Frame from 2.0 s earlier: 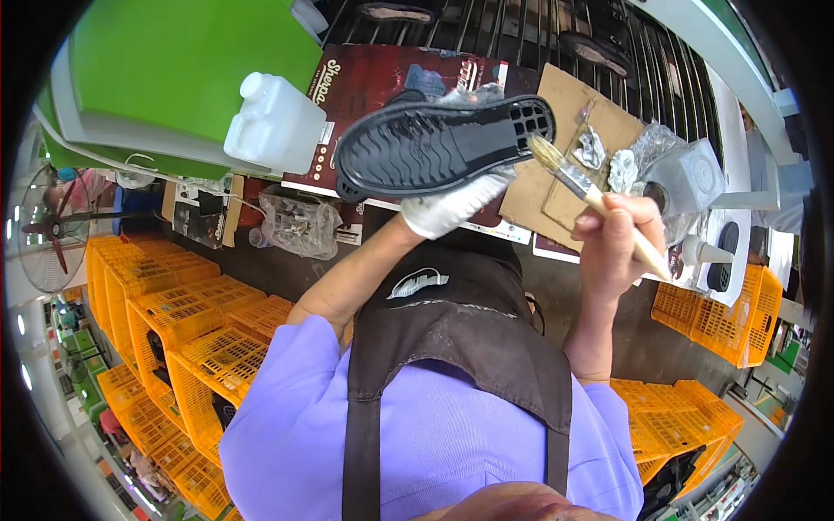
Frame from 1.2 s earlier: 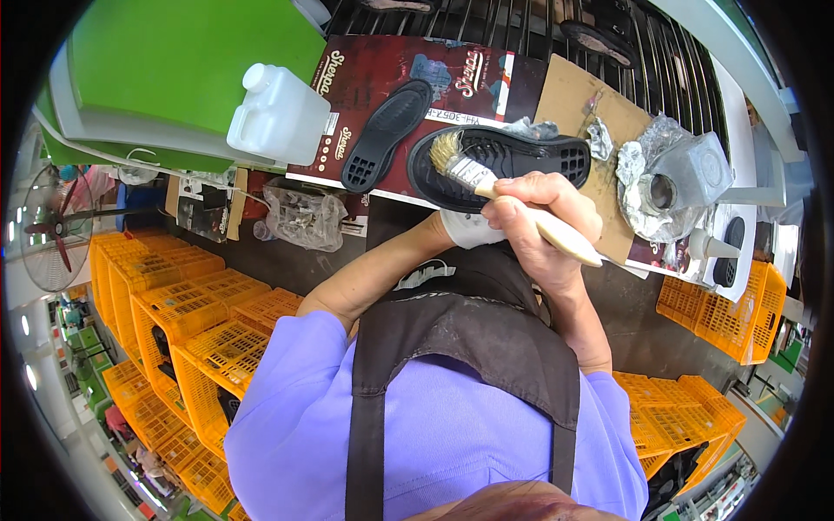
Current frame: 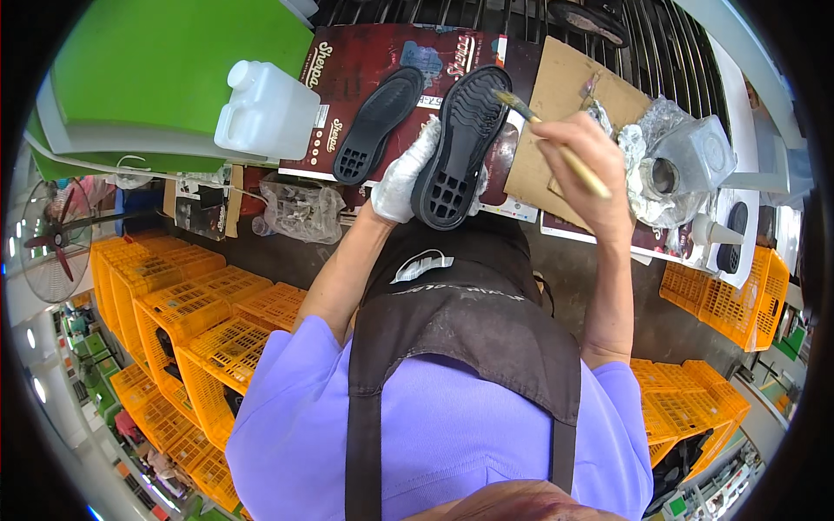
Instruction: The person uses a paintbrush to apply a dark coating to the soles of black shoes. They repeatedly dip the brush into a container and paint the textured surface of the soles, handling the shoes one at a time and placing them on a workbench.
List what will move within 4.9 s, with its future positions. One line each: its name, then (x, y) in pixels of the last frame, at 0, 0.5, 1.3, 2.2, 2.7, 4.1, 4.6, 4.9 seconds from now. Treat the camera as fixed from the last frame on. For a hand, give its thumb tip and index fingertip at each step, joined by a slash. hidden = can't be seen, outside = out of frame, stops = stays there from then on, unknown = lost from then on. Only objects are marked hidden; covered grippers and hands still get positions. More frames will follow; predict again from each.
wooden-handled paintbrush: (545, 134) (525, 148) (520, 150) (513, 146) (497, 166) (494, 135) (455, 195) (456, 184)
black rubber shoe sole: (461, 146) (466, 161) (465, 159) (450, 144) (424, 138) (353, 154) (378, 171) (385, 170)
left hand: (424, 124)/(478, 138) (434, 133)/(488, 151) (431, 139)/(476, 145) (412, 129)/(457, 128) (389, 137)/(433, 129) (428, 171)/(388, 101) (409, 175)/(391, 117) (408, 161)/(396, 112)
right hand: (543, 148)/(542, 129) (525, 159)/(519, 147) (512, 154)/(511, 139) (505, 149)/(499, 139) (488, 152)/(484, 166) (492, 122)/(488, 124) (417, 200)/(433, 187) (427, 180)/(436, 178)

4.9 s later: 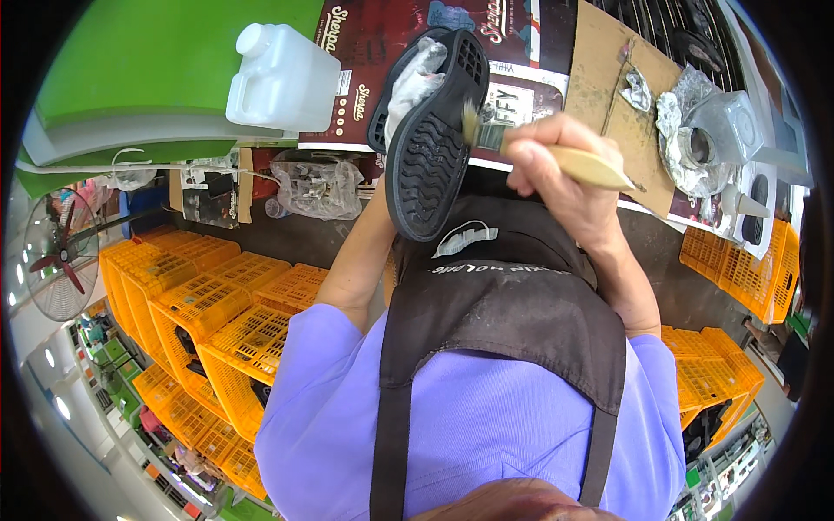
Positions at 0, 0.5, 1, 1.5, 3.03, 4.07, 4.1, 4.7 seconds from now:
wooden-handled paintbrush: (540, 151) (529, 155) (547, 101) (544, 118) (537, 176) (669, 150) (666, 148) (649, 142)
black rubber shoe sole: (437, 135) (448, 117) (464, 144) (470, 124) (483, 114) hidden hidden hidden
black rubber shoe sole: (383, 102) (383, 102) (383, 102) (383, 102) (383, 102) (383, 102) (383, 102) (418, 72)
left hand: (466, 125)/(443, 71) (379, 105)/(461, 112) (392, 109)/(479, 123) (444, 132)/(473, 110) (447, 94)/(495, 84) unknown
right hand: (508, 146)/(514, 143) (527, 186)/(517, 163) (541, 112)/(535, 93) (518, 100)/(521, 125) (532, 182)/(528, 167) (681, 155)/(667, 140) (677, 157)/(662, 140) (655, 149)/(645, 145)

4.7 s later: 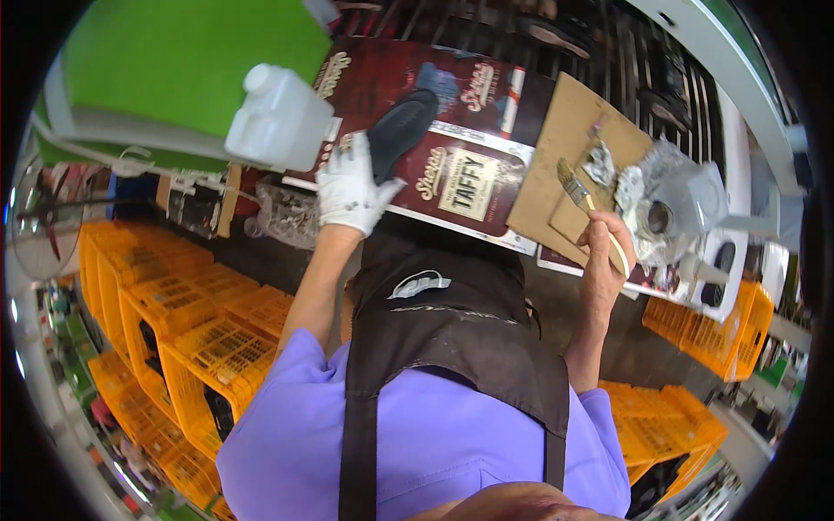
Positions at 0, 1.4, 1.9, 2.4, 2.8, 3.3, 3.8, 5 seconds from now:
wooden-handled paintbrush: (593, 215) (676, 253) (671, 259) (671, 238) (581, 225) (599, 217) (597, 225) (565, 203)
black rubber shoe sole: (390, 139) (514, 168) (523, 165) (507, 153) (513, 175) (502, 179) (504, 179) (512, 229)
left hand: (399, 185)/(356, 135) (505, 156)/(548, 180) (542, 191)/(557, 174) (575, 199)/(563, 136) (572, 221)/(553, 145) (562, 218)/(540, 150) (568, 218)/(555, 151) (512, 293)/(531, 264)
right hand: (597, 222)/(590, 218) (675, 238)/(669, 247) (662, 264)/(663, 255) (683, 247)/(678, 239) (572, 233)/(585, 225) (606, 223)/(605, 214) (596, 224)/(603, 219) (563, 209)/(566, 200)

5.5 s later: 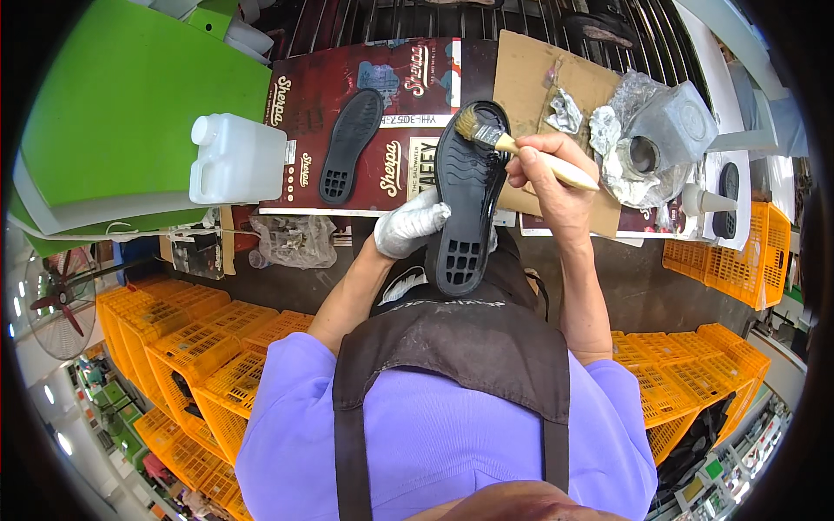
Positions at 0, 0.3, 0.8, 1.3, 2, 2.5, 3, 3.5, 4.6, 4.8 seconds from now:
wooden-handled paintbrush: (521, 151) (507, 161) (483, 184) (467, 202) (454, 226) (447, 228) (463, 228) (554, 165) (436, 218) (446, 193)
black rubber shoe sole: (467, 198) (460, 191) (440, 171) (420, 155) (429, 184) (432, 213) (448, 226) (387, 148) (436, 197) (446, 208)
left hand: (443, 211)/(481, 186) (428, 195)/(475, 188) (398, 159)/(452, 161) (381, 142)/(429, 130) (406, 152)/(440, 148) (438, 210)/(460, 200) (438, 210)/(459, 206) (396, 152)/(431, 137) (482, 232)/(466, 230) (487, 257)/(492, 223)
right hand: (526, 149)/(520, 145) (511, 161)/(506, 156) (485, 185)/(480, 177) (466, 204)/(462, 195) (461, 230)/(456, 216) (458, 240)/(451, 225) (476, 241)/(469, 227) (579, 173)/(566, 161) (431, 216)/(432, 212) (443, 194)/(444, 191)

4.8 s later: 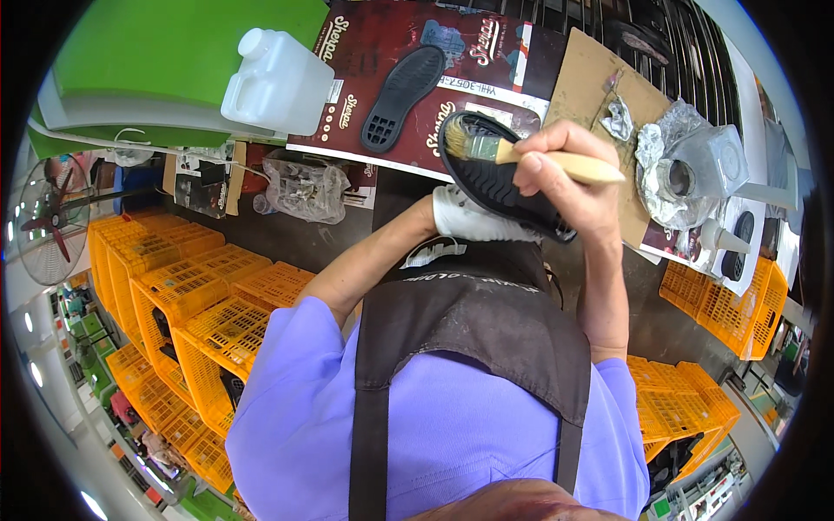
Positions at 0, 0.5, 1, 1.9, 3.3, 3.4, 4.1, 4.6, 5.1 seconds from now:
wooden-handled paintbrush: (526, 156) (576, 135) (541, 135) (504, 176) (506, 152) (503, 179) (613, 185) (656, 172) (656, 174)
black rubber shoe sole: (502, 177) (484, 141) (476, 147) (468, 134) (466, 135) (460, 130) (484, 119) (512, 78) (543, 77)
left hand: (533, 236)/(544, 203) (454, 124)/(502, 136) (435, 123)/(491, 146) (432, 124)/(469, 124) (419, 124)/(468, 128) (417, 121)/(464, 124) (443, 100)/(491, 115) (463, 95)/(525, 104) (515, 113)/(543, 100)
right hand: (525, 156)/(522, 154) (576, 146)/(574, 136) (540, 151)/(533, 133) (508, 170)/(499, 176) (503, 167)/(499, 149) (499, 184)/(493, 165) (613, 199)/(616, 182) (665, 190)/(659, 171) (664, 186)/(655, 168)

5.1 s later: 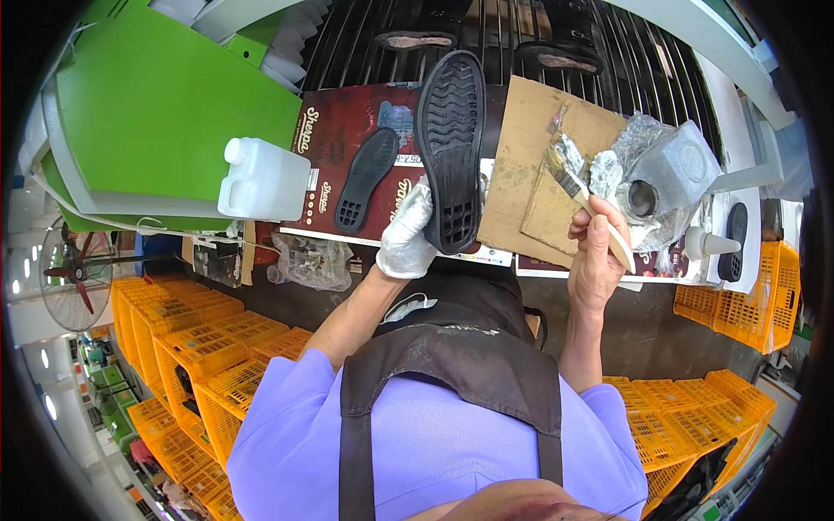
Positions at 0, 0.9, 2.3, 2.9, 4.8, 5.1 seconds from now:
wooden-handled paintbrush: (590, 208) (647, 220) (657, 207) (666, 239) (608, 209) (570, 222)
black rubber shoe sole: (451, 151) outside hidden hidden hidden hidden
black rubber shoe sole: (366, 178) hidden (385, 171) (457, 180) (498, 188) (503, 185)
left hand: (424, 194)/(460, 169) outside (360, 186)/(396, 171) (438, 217)/(479, 183) (547, 220)/(548, 178) (546, 221)/(544, 189)
right hand: (599, 218)/(591, 201) (656, 234)/(653, 214) (648, 196)/(651, 201) (658, 230)/(660, 226) (611, 207)/(608, 202) (573, 219)/(573, 214)

